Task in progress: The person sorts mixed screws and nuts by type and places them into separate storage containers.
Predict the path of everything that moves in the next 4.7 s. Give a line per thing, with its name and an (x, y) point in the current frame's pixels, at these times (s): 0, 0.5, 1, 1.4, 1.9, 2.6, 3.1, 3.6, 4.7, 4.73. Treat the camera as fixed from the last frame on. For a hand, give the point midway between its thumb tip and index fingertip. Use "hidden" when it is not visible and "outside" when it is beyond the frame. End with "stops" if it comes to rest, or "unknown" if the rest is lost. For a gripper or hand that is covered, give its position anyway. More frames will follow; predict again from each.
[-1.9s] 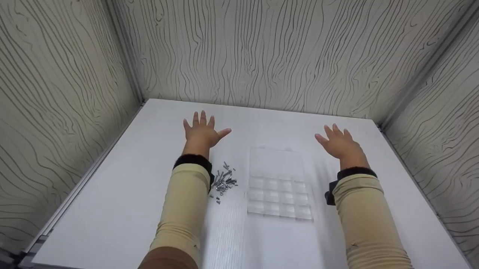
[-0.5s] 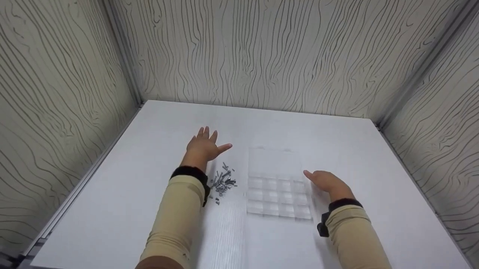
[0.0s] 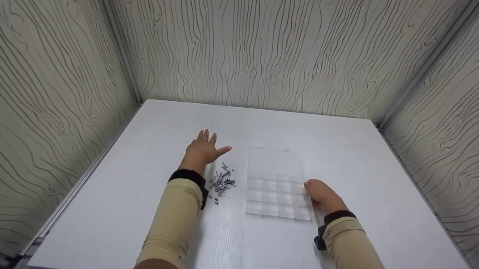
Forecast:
left hand: (228, 147) (229, 163) (227, 172) (229, 179) (228, 181) (254, 180) (255, 181) (253, 175) (237, 182) (238, 181)

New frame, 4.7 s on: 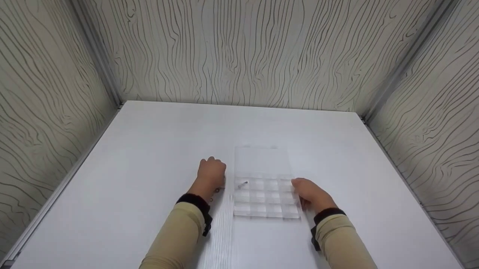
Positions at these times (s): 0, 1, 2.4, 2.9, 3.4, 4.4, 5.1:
left hand: (226, 183) (247, 182) (226, 191) (234, 185) (248, 182) (236, 179) (228, 192)

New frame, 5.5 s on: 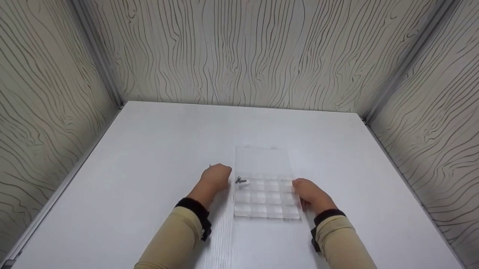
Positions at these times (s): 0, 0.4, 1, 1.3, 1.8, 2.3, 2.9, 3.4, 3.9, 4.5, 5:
left hand: (232, 187) (242, 187) (245, 194) (240, 187) (224, 190) (223, 190) (230, 191) (246, 203) (244, 207) (222, 193) (220, 194)

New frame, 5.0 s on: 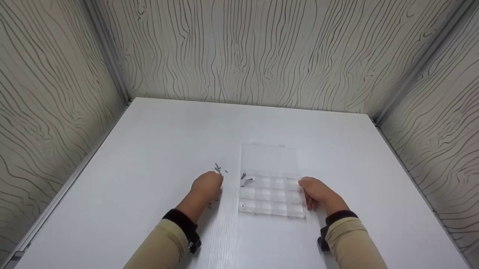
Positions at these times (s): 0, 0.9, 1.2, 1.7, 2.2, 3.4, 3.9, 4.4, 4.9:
left hand: (225, 193) (224, 197) (225, 197) (244, 187) (265, 181) (232, 181) (230, 189) (232, 189) (248, 192)

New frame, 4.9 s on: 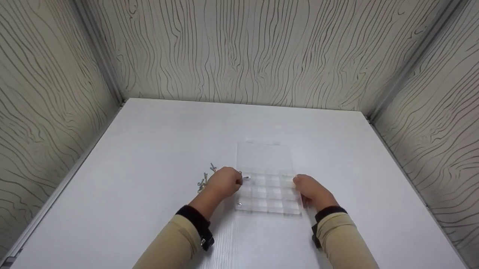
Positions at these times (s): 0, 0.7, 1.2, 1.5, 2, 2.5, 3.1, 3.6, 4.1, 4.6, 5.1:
left hand: (244, 191) (227, 195) (220, 197) (220, 198) (221, 197) (223, 195) (241, 203) (242, 207) (221, 205) (218, 204) (222, 201)

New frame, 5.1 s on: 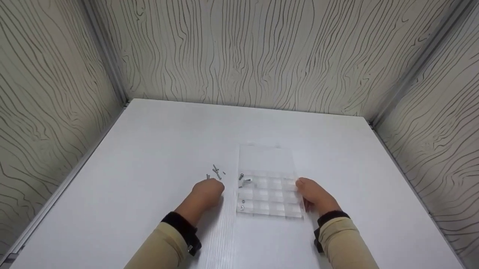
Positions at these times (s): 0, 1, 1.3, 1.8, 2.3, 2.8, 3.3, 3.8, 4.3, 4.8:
silver screw: hidden hidden hidden hidden hidden hidden (239, 186) (245, 183) (251, 181) (257, 179)
left hand: (224, 203) (246, 201) (246, 202) (223, 200) (212, 214) (219, 208) (241, 192) (258, 182) (258, 181) (228, 179)

